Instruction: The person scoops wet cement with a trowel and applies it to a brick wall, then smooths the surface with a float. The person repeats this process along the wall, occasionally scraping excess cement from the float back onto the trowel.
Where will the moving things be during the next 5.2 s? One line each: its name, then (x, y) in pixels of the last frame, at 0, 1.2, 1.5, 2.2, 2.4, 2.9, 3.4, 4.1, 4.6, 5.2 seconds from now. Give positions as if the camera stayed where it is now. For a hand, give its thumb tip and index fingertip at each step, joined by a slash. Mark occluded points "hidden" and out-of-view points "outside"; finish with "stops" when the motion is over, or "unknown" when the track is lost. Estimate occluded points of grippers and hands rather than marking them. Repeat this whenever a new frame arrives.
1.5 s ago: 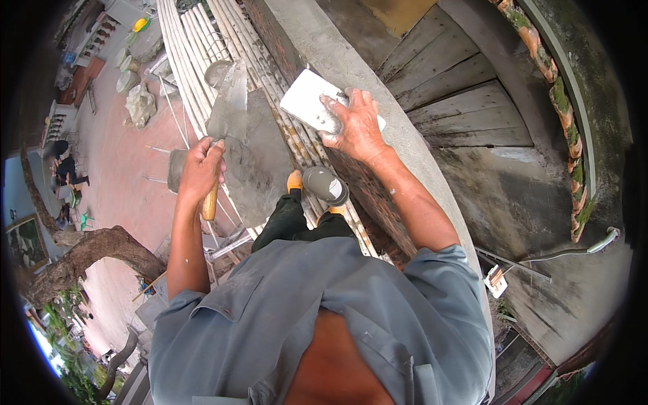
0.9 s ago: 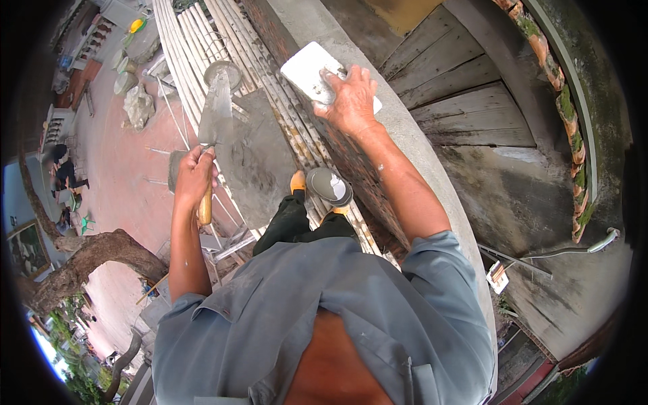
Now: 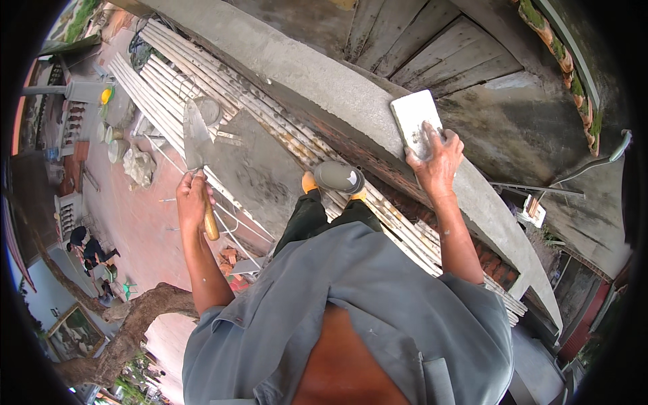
steel trowel with wooden handle: (196, 154) (217, 75) (244, 30) (167, 150) (169, 207) (171, 220) (171, 219) (103, 56) outside (281, 33)
white rectangular plastering float: (419, 127) (416, 137) (419, 145) stops
long gray straightedge bar: (552, 18) (552, 18) (552, 18) (552, 18) (552, 18) outside hidden outside (540, 83) (506, 151)
left hand: (200, 171)/(205, 179) (220, 91)/(220, 95) (255, 34)/(254, 39) (180, 156)/(180, 157) (180, 207)/(181, 209) (184, 220)/(185, 222) (184, 220)/(184, 222) (122, 48)/(106, 51) (290, 19)/outside (271, 74)/(259, 55)
right hand: (411, 153)/(427, 124) (414, 160)/(433, 128) (484, 103)/(504, 81) unknown

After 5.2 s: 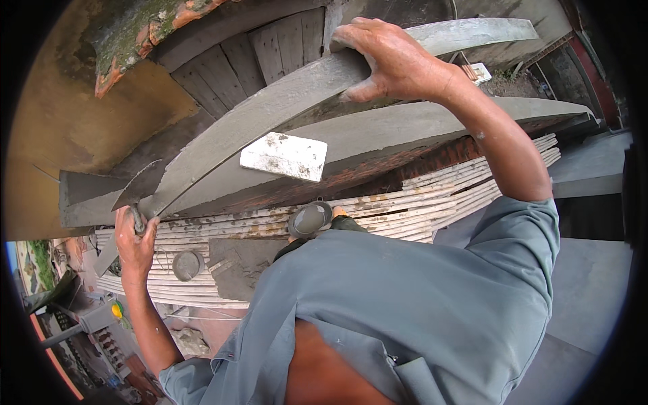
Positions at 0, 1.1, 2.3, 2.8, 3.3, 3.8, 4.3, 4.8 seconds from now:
steel trowel with wooden handle: (138, 197) (226, 144) (242, 116) (245, 107) (254, 140) (280, 138) (275, 144) (276, 145)
white rectangular plastering float: (285, 157) (285, 157) (277, 159) (283, 156) (382, 231) (407, 228) (414, 235) (417, 235)
long gray straightedge bar: (268, 109) (333, 131) (284, 132) (308, 125) (317, 140) (327, 146) (337, 145) (335, 147)
left hand: (153, 219)/(140, 217) (210, 181)/(204, 163) (224, 160)/(218, 140) (225, 156)/(217, 138) (245, 174)/(240, 155) (270, 174)/(266, 155) stops
right hand: (350, 85)/(339, 36) (405, 133)/(406, 104) (284, 179)/(282, 139) (287, 181)/(281, 144) (380, 252)/(395, 220) (402, 237)/(415, 221) (410, 241)/(423, 230) (412, 241)/(424, 232)

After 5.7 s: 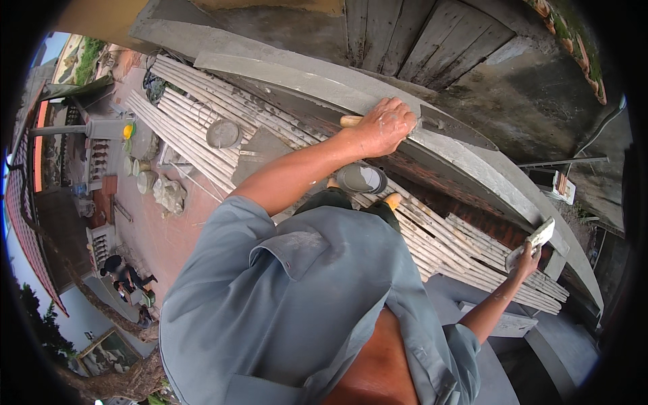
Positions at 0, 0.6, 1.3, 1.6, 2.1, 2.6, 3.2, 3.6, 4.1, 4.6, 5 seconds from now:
steel trowel with wooden handle: (430, 122) (430, 122) (424, 120) (423, 119) (430, 104) (459, 119) (451, 119) stops
white rectangular plastering float: (533, 242) (531, 241) (531, 238) (530, 237) (513, 251) (524, 232) (536, 240) (528, 235) (510, 217) (537, 239) (528, 230)
long gray straightedge bar: (417, 130) (417, 133) (429, 142) (453, 155) (462, 159) (477, 169) (475, 173) (475, 172) (472, 169) (468, 164) (468, 162)
left hand: (399, 133)/(404, 125) (398, 134)/(404, 127) (396, 138)/(404, 122) (393, 136)/(402, 118) (403, 130)/(408, 111) (438, 142)/(435, 121) (431, 142)/(431, 123) stops
right hand: (530, 239)/(540, 241) (525, 237)/(538, 243) (522, 237)/(538, 243) (519, 233)/(535, 243) (518, 251)/(515, 254) (530, 232)/(525, 234) (542, 240)/(537, 239) (539, 238)/(531, 236) (516, 217)/(510, 222) (544, 238)/(538, 239) (534, 229)/(526, 235)

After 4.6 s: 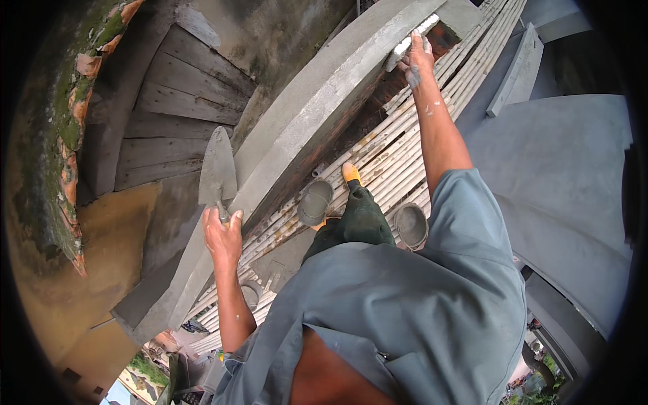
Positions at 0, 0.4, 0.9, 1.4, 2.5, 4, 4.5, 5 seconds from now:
steel trowel with wooden handle: (218, 183) (216, 185) (222, 169) (231, 158) (186, 307) (309, 290) (316, 283) (316, 283)
white rectangular plastering float: (412, 42) (391, 61) (296, 165) (326, 129) (308, 191) (282, 284) (289, 295) (267, 305)
long gray straightedge bar: (278, 154) (274, 156) (270, 161) (279, 147) (205, 192) stops
left hand: (238, 215)/(220, 211) (237, 215)/(220, 210) (239, 211)/(223, 208) (241, 206)/(224, 203) (190, 326)/(191, 320) (300, 305)/(302, 309) (305, 310)/(278, 292) (275, 308)/(263, 307)
right hand: (410, 34)/(414, 38) (387, 57)/(401, 60) (292, 163)/(312, 155) (320, 130)/(341, 119) (310, 216)/(314, 165) (296, 282)/(274, 275) (300, 292)/(277, 289) (205, 249)/(200, 247)

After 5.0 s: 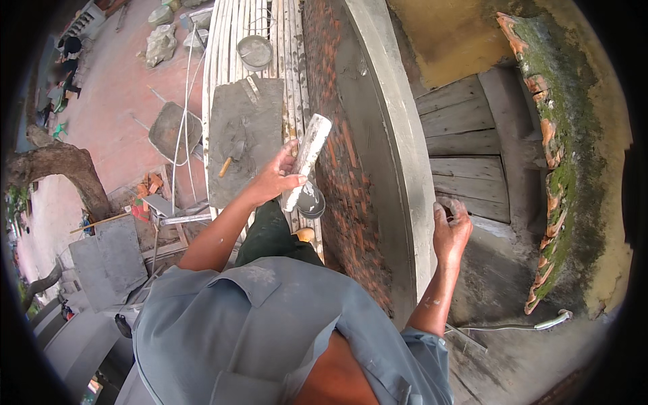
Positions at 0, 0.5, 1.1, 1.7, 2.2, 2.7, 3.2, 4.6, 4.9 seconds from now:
white rectangular plastering float: (307, 162) (344, 75) (358, 82) (356, 78) (339, 133) (326, 129) (336, 108) (374, 155) (355, 68)
long gray straightedge bar: (410, 152) (407, 157) (402, 162) (398, 173) (398, 151) (396, 144) (402, 150) (398, 163) (396, 170)
left hand: (306, 181)/(298, 142) (351, 74)/(329, 69) (363, 75)/(345, 76) (363, 78)/(344, 72) (343, 137)/(328, 129) (329, 134)/(315, 127) (339, 111)/(324, 104) (383, 154)/(359, 135) (360, 66)/(338, 58)
right hand: (434, 208)/(438, 202) (421, 237)/(424, 242) (419, 237)/(423, 244) (418, 238)/(423, 242) (402, 182)/(430, 165) (389, 158)/(414, 137) (411, 166)/(441, 150) (429, 220)/(450, 203) (431, 221)/(449, 206)

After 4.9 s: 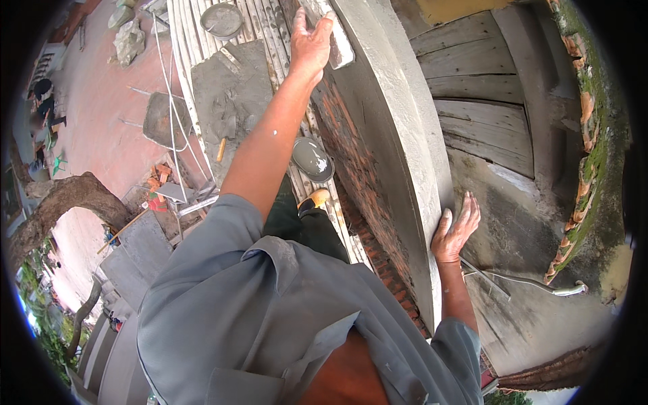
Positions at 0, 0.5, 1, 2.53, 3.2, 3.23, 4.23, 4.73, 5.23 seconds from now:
white rectangular plastering float: (329, 25) (365, 97) (403, 211) (422, 278) (372, 124) (374, 126) (373, 117) (320, 28) (363, 80)
long gray straightedge bar: (405, 132) (418, 162) (426, 201) (431, 238) (428, 208) (429, 209) (421, 183) (418, 162) (418, 166)
left hand: (334, 23)/(304, 16) (381, 112)/(344, 87) (415, 228)/(387, 197) (430, 285)/(420, 274) (377, 114)/(370, 112) (380, 121)/(371, 117) (382, 138)/(353, 112) (324, 18)/(313, 14) (373, 94)/(337, 63)

